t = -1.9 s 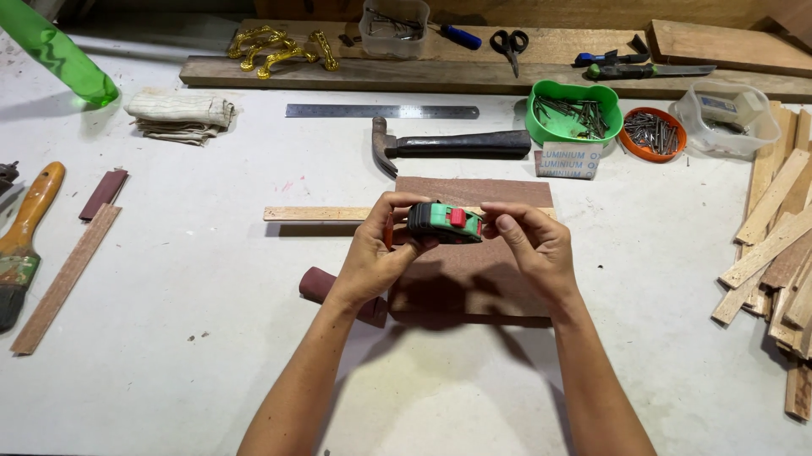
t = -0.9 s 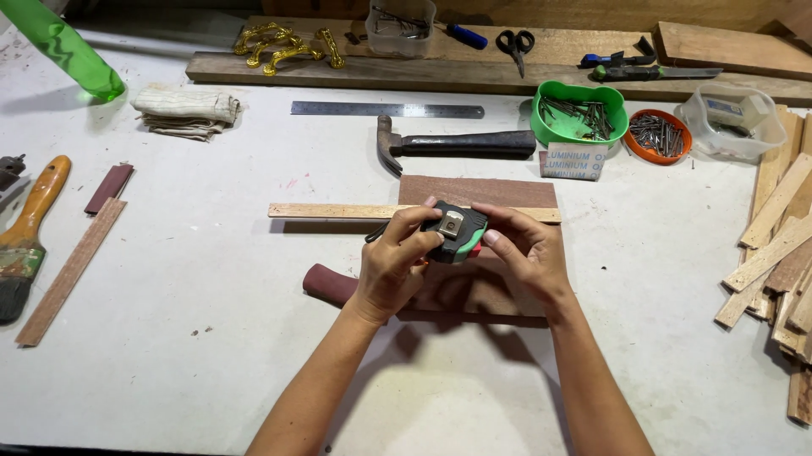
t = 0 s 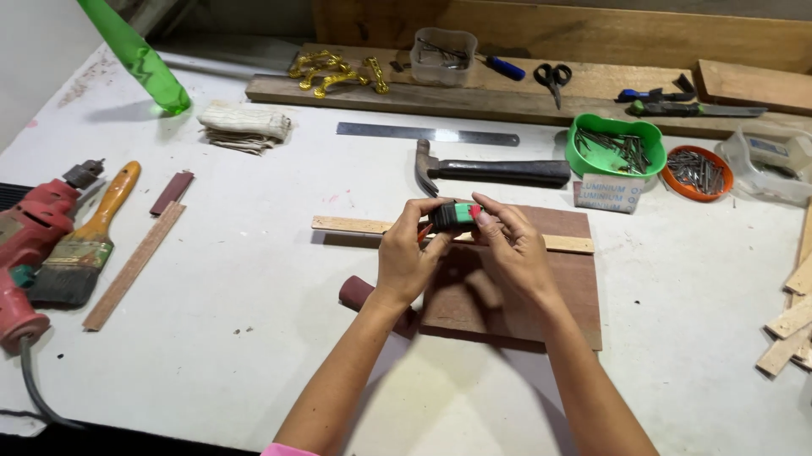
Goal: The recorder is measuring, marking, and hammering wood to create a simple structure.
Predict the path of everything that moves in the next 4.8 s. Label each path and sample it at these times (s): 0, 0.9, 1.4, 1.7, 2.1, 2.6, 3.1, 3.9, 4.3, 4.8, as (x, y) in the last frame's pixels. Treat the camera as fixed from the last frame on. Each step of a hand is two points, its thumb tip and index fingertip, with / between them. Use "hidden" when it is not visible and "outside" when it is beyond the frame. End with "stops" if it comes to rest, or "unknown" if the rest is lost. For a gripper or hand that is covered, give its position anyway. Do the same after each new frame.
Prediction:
green and black tape measure: (455, 217) (342, 169) (352, 166) (347, 173) stops
orange pencil: (424, 232) (362, 173) (337, 149) (383, 144) (396, 142) (396, 137) (414, 138) (435, 219) (446, 264) (444, 267)
steel ruler: (428, 133) (428, 133) (428, 133) (428, 133) (428, 133) (430, 139) (455, 138) (485, 273) stops
left hand: (458, 231)/(441, 204) (335, 158)/(326, 147) (345, 151)/(336, 136) (398, 141)/(407, 133) (408, 143)/(415, 138) (410, 136)/(423, 122) (436, 137)/(445, 126) (488, 290)/(487, 262) (484, 284)/(485, 258) (483, 285)/(475, 266)
right hand: (480, 218)/(473, 196) (358, 178)/(360, 152) (362, 168)/(361, 148) (426, 142)/(417, 127) (452, 147)/(447, 133) (454, 151)/(449, 135) (489, 152)/(472, 132) (513, 291)/(510, 263) (510, 283)/(507, 257) (544, 289)/(546, 270)

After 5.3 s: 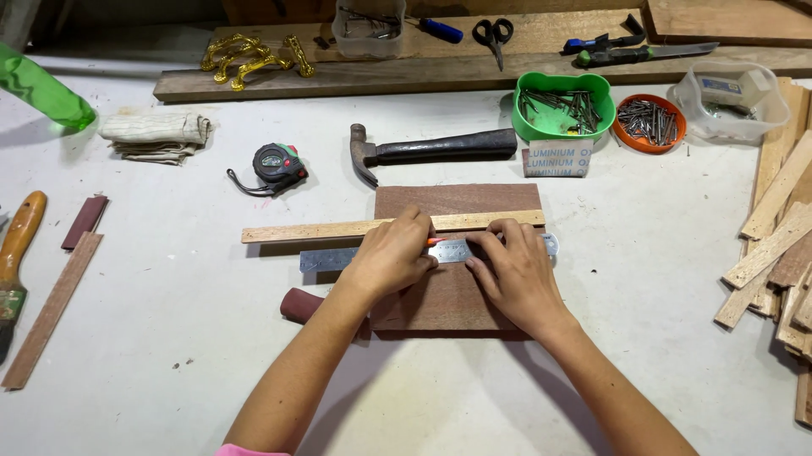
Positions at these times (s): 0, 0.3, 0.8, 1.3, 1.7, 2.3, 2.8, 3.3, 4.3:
orange pencil: (406, 246) (407, 246) (437, 217) (379, 196) (380, 214) (411, 257) (410, 256) (401, 253) (415, 249)
steel ruler: (429, 252) (431, 255) (519, 171) (394, 152) (424, 227) (427, 250) (429, 248) (422, 245) (424, 243)
left hand: (426, 266)/(418, 242) (432, 266)/(425, 240) (466, 213)/(452, 208) (419, 179)/(395, 173) (433, 220)/(373, 204) (447, 263)/(448, 238) (449, 266)/(450, 239) (445, 265)/(441, 235) (430, 241)/(441, 232)
right hand: (468, 263)/(472, 237) (464, 263)/(476, 243) (476, 232)/(529, 189) (475, 246)/(465, 209) (475, 256)/(472, 222) (471, 265)/(464, 232) (501, 269)/(479, 245) (491, 278)/(477, 249) (484, 282)/(486, 250)

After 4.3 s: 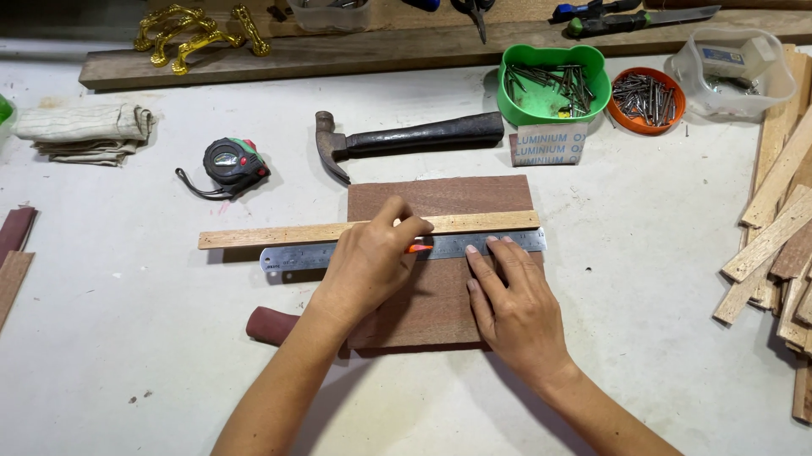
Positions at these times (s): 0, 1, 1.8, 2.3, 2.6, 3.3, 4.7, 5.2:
orange pencil: (396, 252) (394, 262) (371, 239) (342, 218) (350, 214) (359, 200) stops
left hand: (411, 242)/(423, 232) (414, 262)/(426, 246) (399, 227)/(409, 212) (330, 178)/(367, 195) (376, 205)/(373, 207) (371, 201)/(338, 146) (376, 217)/(376, 226) (374, 213)/(372, 228)
right hand: (471, 285)/(472, 250) (464, 287)/(466, 248) (433, 281)/(438, 238) (420, 282)/(413, 237) (410, 274)/(403, 228) (413, 261)/(404, 224) (426, 262)/(401, 225) (422, 263)/(400, 228)

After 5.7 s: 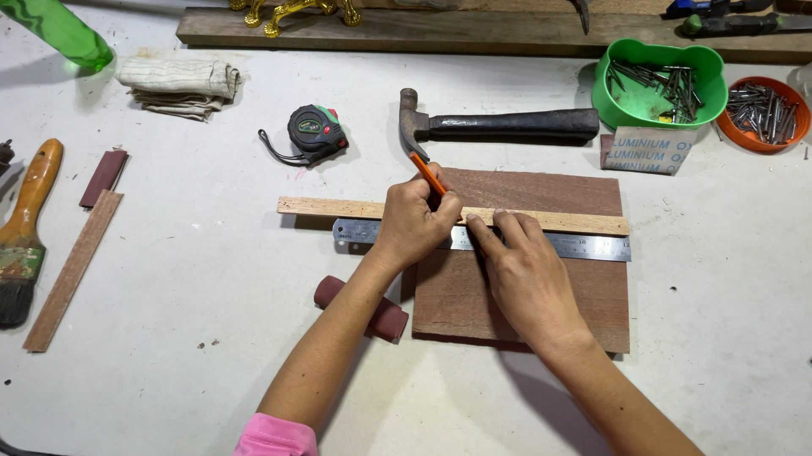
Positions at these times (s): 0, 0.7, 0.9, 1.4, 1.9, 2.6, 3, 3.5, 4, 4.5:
orange pencil: (433, 181) (428, 182) (419, 186) (465, 272) (455, 281) (451, 283) (455, 288) (554, 272) (739, 212) (755, 178)
steel ruler: (482, 239) (482, 239) (480, 235) (482, 230) (481, 228) (478, 233) (477, 237) (535, 221) (668, 181) (667, 177)
left hand: (449, 195)/(446, 206) (444, 189)/(445, 198) (441, 187)/(452, 189) (468, 271)/(478, 254) (461, 273)/(471, 256) (461, 274)/(469, 259) (460, 272)/(471, 258) (553, 266)/(576, 243) (733, 204)/(763, 190) (737, 178)/(760, 165)
right hand: (495, 255)/(476, 215) (494, 254)/(476, 216) (495, 253)/(478, 218) (491, 264)/(495, 244) (496, 268)/(503, 244) (493, 267)/(503, 252) (497, 268)/(503, 247) (587, 278)/(596, 240) (775, 218)/(791, 183) (784, 189)/(794, 159)

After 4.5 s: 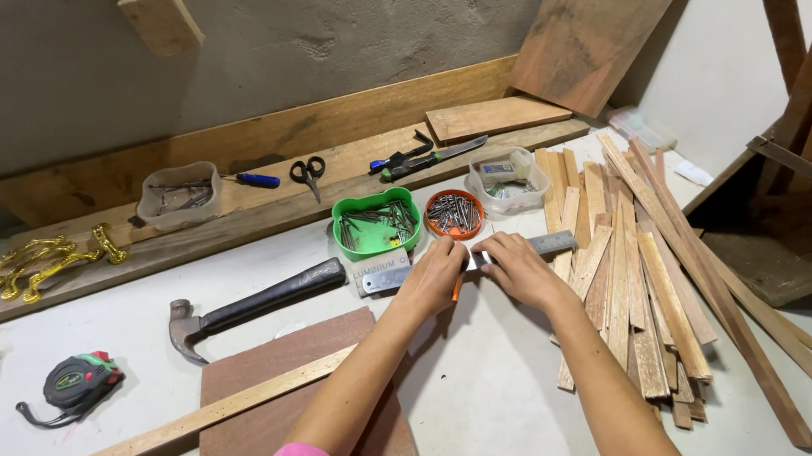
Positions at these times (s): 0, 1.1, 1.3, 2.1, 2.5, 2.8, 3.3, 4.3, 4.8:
orange pencil: (459, 272) (330, 347) (260, 375) (135, 372) (145, 374) (146, 382) stops
steel ruler: (468, 262) (493, 243) stops
left hand: (456, 273)/(459, 261) (330, 337)/(331, 324) (262, 366)/(263, 346) (142, 375)/(131, 361) (155, 386)/(144, 366) (156, 387)/(147, 370) (128, 442)/(115, 397) outside outside
right hand: (483, 271)/(476, 250) (339, 346)/(336, 318) (278, 370)/(276, 341) (136, 410)/(128, 385) (152, 402)/(147, 385) (151, 402)/(147, 388) outside/(109, 427) outside outside

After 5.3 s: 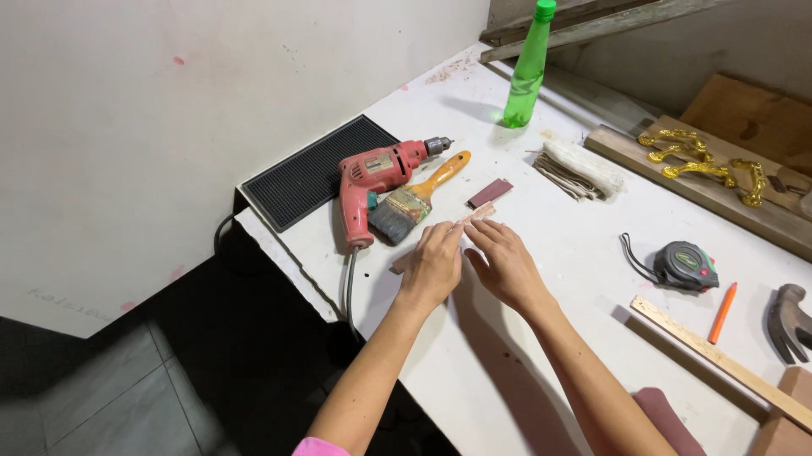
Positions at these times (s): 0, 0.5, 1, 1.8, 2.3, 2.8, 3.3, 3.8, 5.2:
long pale wooden strip: (755, 383) (755, 383) (755, 383) (755, 383) (755, 383) (755, 383) (762, 402) (789, 398) (792, 395)
short wooden strip: (441, 237) (449, 238) (495, 248) (694, 356) outside outside outside outside outside
left hand: (455, 248)/(460, 225) (455, 238)/(453, 229) (496, 250)/(493, 245) (688, 362)/(700, 326) outside outside outside outside outside
right hand: (471, 256)/(466, 225) (472, 238)/(462, 218) (517, 249)/(504, 232) (702, 349)/(710, 318) outside outside outside outside outside

